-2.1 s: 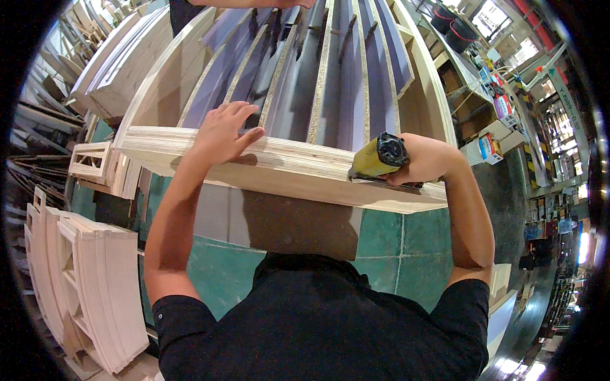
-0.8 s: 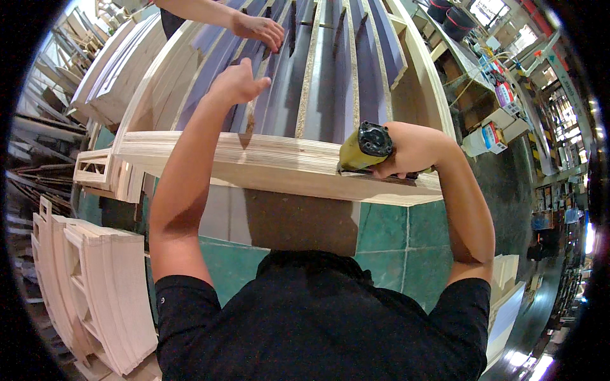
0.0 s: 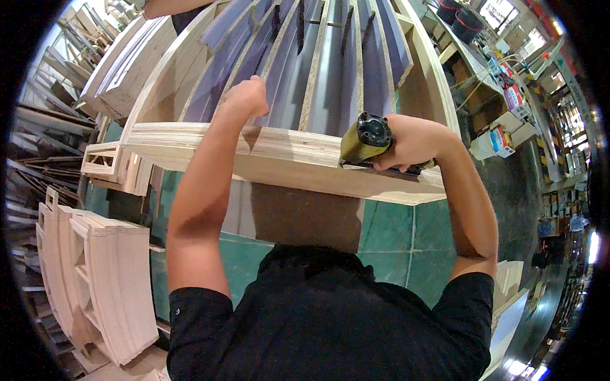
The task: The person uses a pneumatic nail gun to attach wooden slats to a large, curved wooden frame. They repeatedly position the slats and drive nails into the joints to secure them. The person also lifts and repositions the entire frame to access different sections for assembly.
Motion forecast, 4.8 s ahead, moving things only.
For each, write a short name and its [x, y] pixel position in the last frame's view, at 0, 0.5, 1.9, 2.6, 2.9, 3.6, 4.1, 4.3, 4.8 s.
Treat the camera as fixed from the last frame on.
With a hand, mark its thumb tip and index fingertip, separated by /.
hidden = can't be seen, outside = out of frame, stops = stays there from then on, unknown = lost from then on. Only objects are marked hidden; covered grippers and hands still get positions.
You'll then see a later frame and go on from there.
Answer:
yellow pneumatic nail gun: [365, 140] [365, 140] [342, 108] [341, 107] [343, 108] [365, 128] [351, 128] [350, 126] [349, 123]
purple chipboard slat: [270, 60] [270, 60] [261, 85] [261, 85] [261, 85] [261, 85] [271, 56] [276, 52] [269, 54]
left hand: [254, 106]/[251, 89] [255, 104]/[251, 90] [294, 166]/[313, 112] [295, 165]/[312, 110] [294, 165]/[313, 111] [299, 122]/[300, 92] [259, 116]/[257, 92] [258, 117]/[257, 91] [261, 111]/[256, 91]
right hand: [380, 170]/[371, 156] [379, 170]/[367, 155] [357, 137]/[341, 119] [352, 136]/[339, 119] [356, 140]/[346, 127] [375, 159]/[361, 142] [367, 159]/[357, 147] [366, 156]/[358, 146] [365, 154]/[352, 142]

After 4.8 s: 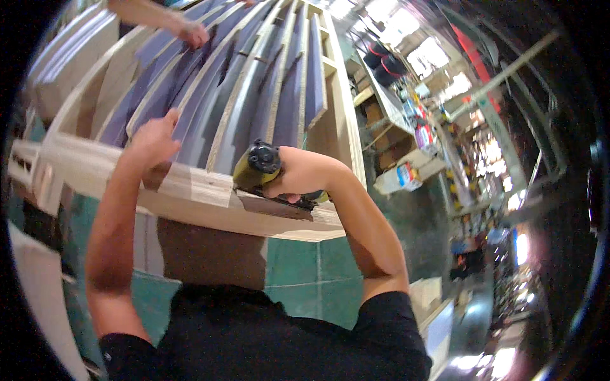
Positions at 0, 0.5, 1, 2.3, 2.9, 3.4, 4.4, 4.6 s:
yellow pneumatic nail gun: [257, 166] [270, 166] [265, 168] [243, 157] [268, 181] [293, 180] [212, 136] [214, 138]
purple chipboard slat: [193, 84] [195, 82] [193, 84] [215, 54] [213, 92] [202, 97] stops
left hand: [174, 143]/[173, 120] [173, 142]/[181, 114] [171, 146]/[177, 120] [168, 131]/[168, 113] [184, 149]/[179, 129] [179, 199]/[193, 140] [184, 194]/[191, 144] [180, 196]/[192, 144]
right hand: [271, 197]/[258, 185] [275, 195]/[262, 179] [271, 199]/[262, 184] [257, 193]/[261, 189] [280, 209]/[278, 200] [303, 207]/[286, 185] [214, 168]/[213, 154] [214, 170]/[216, 158]

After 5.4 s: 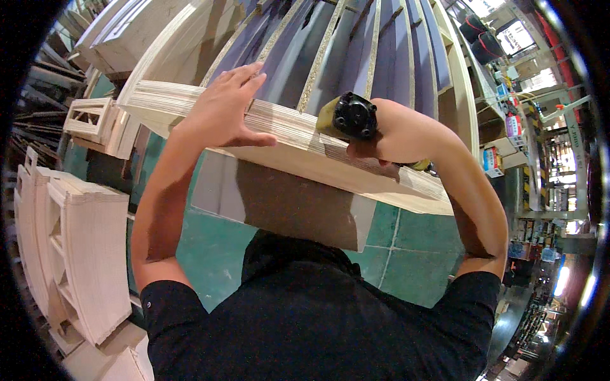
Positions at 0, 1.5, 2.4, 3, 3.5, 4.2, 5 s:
yellow pneumatic nail gun: [347, 118] [363, 122] [287, 70] [288, 65] [291, 67] [298, 80] [299, 87]
purple chipboard slat: [275, 36] [281, 23] [261, 31] [253, 36] [252, 41] [251, 17] [251, 17]
purple chipboard slat: [229, 44] [229, 44] [229, 44] [229, 44] [229, 44] [229, 44] [246, 17]
left hand: [269, 137]/[263, 75] [282, 90]/[268, 67] [250, 136]/[267, 76] [251, 136]/[269, 76] [253, 135]/[270, 76] [253, 132]/[270, 77] [232, 66]/[233, 47]
right hand: [358, 155]/[351, 136] [367, 159]/[361, 135] [296, 107]/[290, 92] [295, 102]/[290, 89] [294, 103]/[289, 89] [306, 118]/[299, 103] [304, 126]/[296, 105]

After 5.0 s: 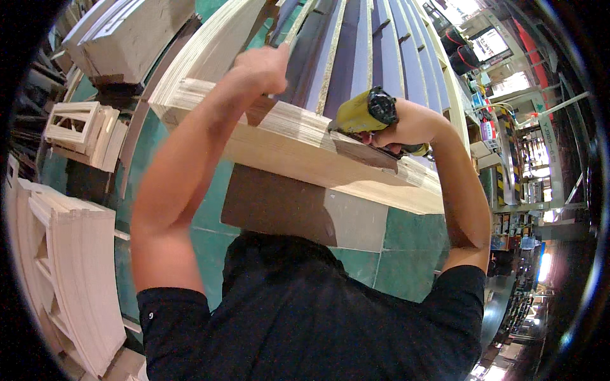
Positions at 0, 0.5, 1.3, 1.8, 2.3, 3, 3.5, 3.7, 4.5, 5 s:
yellow pneumatic nail gun: [366, 112] [358, 110] [358, 110] [364, 108] [302, 66] [295, 64] [294, 61] [294, 61] [292, 63] [392, 145]
purple chipboard slat: [295, 30] [295, 26] [292, 29] [286, 24] [280, 30] [277, 33] [277, 33] [278, 33] [275, 37] [275, 53]
left hand: [277, 79]/[275, 59] [266, 81]/[272, 58] [267, 118]/[268, 64] [254, 136]/[271, 81] [258, 136]/[272, 74] [258, 138]/[268, 81] [258, 137]/[266, 80] [258, 137]/[266, 79] [256, 136]/[265, 77] [255, 132]/[258, 74]
right hand: [373, 147]/[359, 127] [370, 147]/[360, 133] [365, 143]/[356, 130] [370, 145]/[358, 126] [314, 103]/[308, 90] [305, 99]/[297, 88] [303, 98]/[296, 89] [304, 96]/[296, 88] [304, 101]/[296, 91] [397, 173]/[388, 150]

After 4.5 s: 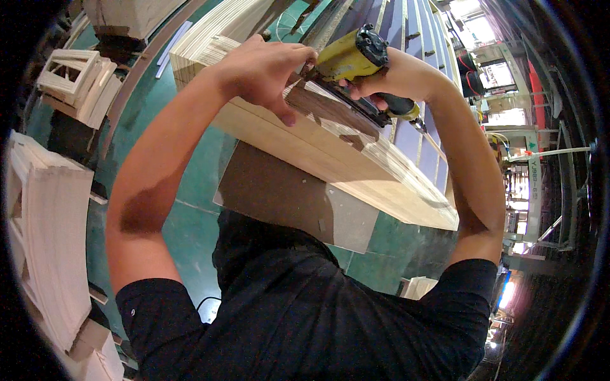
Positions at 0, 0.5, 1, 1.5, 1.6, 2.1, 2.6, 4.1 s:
yellow pneumatic nail gun: [351, 55] [416, 159] [413, 192] [418, 276] [398, 278] [325, 307] [335, 322] [418, 140]
purple chipboard slat: [333, 23] [328, 39] [328, 39] hidden hidden hidden hidden hidden
left hand: [286, 119]/[310, 59] [286, 115]/[303, 55] [286, 112]/[283, 76] [243, 55]/[238, 47] [309, 102]/[308, 96] [377, 250]/[371, 246] [375, 216]/[372, 211] [409, 98]/[404, 99]
right hand: [355, 98]/[345, 84] [416, 187]/[410, 163] [421, 209]/[415, 185] [409, 287]/[418, 268] [386, 283]/[395, 271] [320, 302]/[319, 305] [335, 317]/[331, 320] [418, 143]/[418, 144]

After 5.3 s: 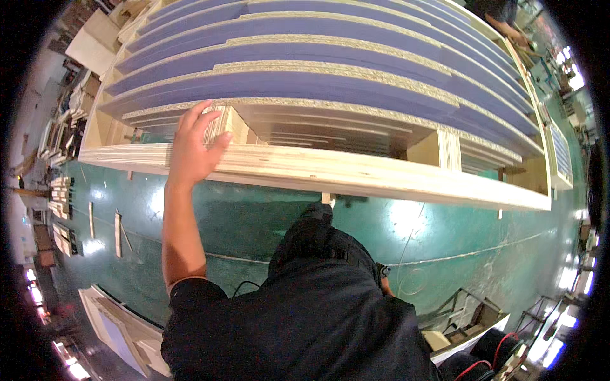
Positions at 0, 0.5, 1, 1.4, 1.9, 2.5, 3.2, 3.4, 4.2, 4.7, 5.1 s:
yellow pneumatic nail gun: [382, 272] [389, 248] [374, 281] [371, 273] [366, 266] [368, 271] [367, 256] [365, 261] [373, 178] [230, 43] [234, 47]
left hand: [222, 138]/[213, 119] [226, 137]/[216, 111] [219, 131]/[214, 108] [222, 128]/[217, 105] [211, 131]/[206, 109] [212, 130]/[207, 110] [211, 111]/[207, 90] [211, 87]/[214, 64] [222, 91]/[225, 75] stops
right hand: [375, 274]/[377, 273] [379, 250]/[381, 249] [363, 283]/[364, 283] [358, 274]/[360, 274] [356, 268]/[361, 270] [359, 277]/[361, 277] [358, 262]/[358, 260] [359, 266]/[359, 261] [353, 231]/[372, 166] [238, 56]/[247, 48] [238, 64]/[244, 53]

